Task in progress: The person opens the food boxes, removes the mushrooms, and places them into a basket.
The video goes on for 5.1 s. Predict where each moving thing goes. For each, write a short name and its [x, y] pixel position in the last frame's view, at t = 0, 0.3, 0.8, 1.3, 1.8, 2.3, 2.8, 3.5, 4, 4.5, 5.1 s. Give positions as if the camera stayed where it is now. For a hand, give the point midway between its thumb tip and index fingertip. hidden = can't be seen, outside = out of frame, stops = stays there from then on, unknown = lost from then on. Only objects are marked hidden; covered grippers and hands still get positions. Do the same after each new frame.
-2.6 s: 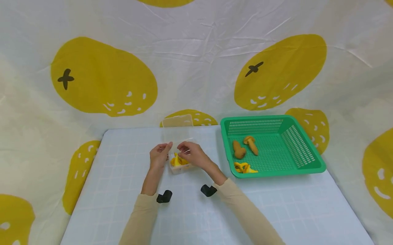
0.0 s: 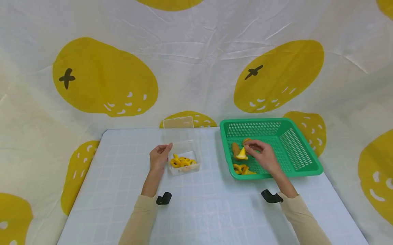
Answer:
yellow chanterelle mushroom: [175, 162] [175, 162] [175, 162] [175, 162] [175, 162] [175, 162] [175, 162] [175, 162] [177, 156] [187, 152] [214, 143]
right hand: [246, 148] [249, 152] [245, 150] [225, 144] [204, 143] [184, 151] [174, 158] [174, 161] [176, 156] [189, 151] [216, 143]

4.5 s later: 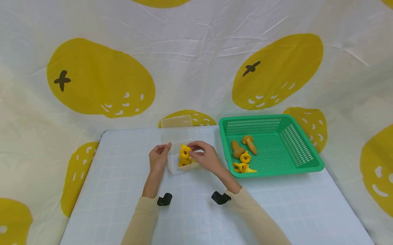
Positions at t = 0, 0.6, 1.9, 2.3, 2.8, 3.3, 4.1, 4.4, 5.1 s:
yellow chanterelle mushroom: [185, 152] [212, 142] [257, 159] [254, 165] stops
right hand: [187, 150] [215, 142] [259, 157] [254, 159] [235, 149] [213, 145] [183, 154] [180, 159] [179, 161]

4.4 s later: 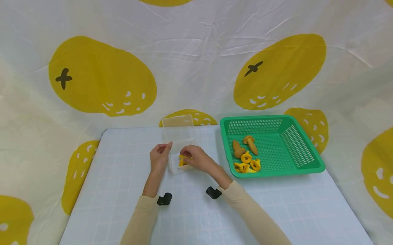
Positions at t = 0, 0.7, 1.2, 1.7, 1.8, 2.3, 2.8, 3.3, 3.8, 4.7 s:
yellow chanterelle mushroom: [184, 162] [182, 161] [183, 157] [196, 148] [199, 146] [220, 140] [244, 141] [258, 148] [257, 155] hidden
right hand: [181, 158] [180, 161] [183, 155] [198, 146] [201, 144] [224, 139] [248, 141] [261, 148] [261, 153] [236, 142]

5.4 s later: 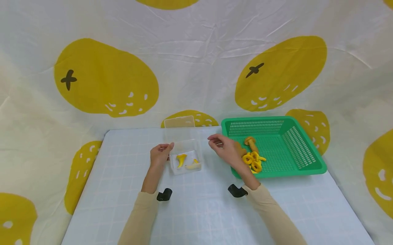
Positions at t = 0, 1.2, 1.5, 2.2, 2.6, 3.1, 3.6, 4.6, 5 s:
yellow chanterelle mushroom with curved stem: [181, 159] [180, 160] [180, 160] [179, 158] [183, 154] [198, 144] [220, 134] [236, 137] [236, 138]
right hand: [208, 142] [177, 156] [178, 157] [180, 154] [185, 152] [201, 143] [224, 133] [241, 134] [240, 135]

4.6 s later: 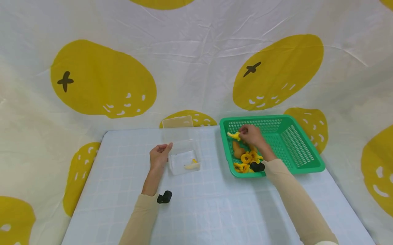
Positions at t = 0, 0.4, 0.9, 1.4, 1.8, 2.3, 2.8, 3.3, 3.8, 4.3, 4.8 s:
pale cream-yellow mushroom: [192, 165] [192, 165] [192, 165] [192, 165] [192, 165] [192, 165] [192, 165] [192, 165] [187, 164] [184, 162] [181, 159]
right hand: [240, 133] [238, 135] [234, 130] [220, 131] [207, 136] [190, 146] [184, 157] [182, 164] [181, 165] [180, 165] [175, 157]

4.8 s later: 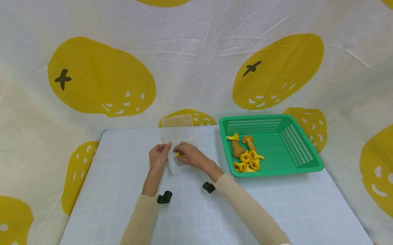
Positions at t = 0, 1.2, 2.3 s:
pale cream-yellow mushroom: [180, 158] [205, 149] [250, 142]
right hand: [174, 156] [205, 142] [252, 135]

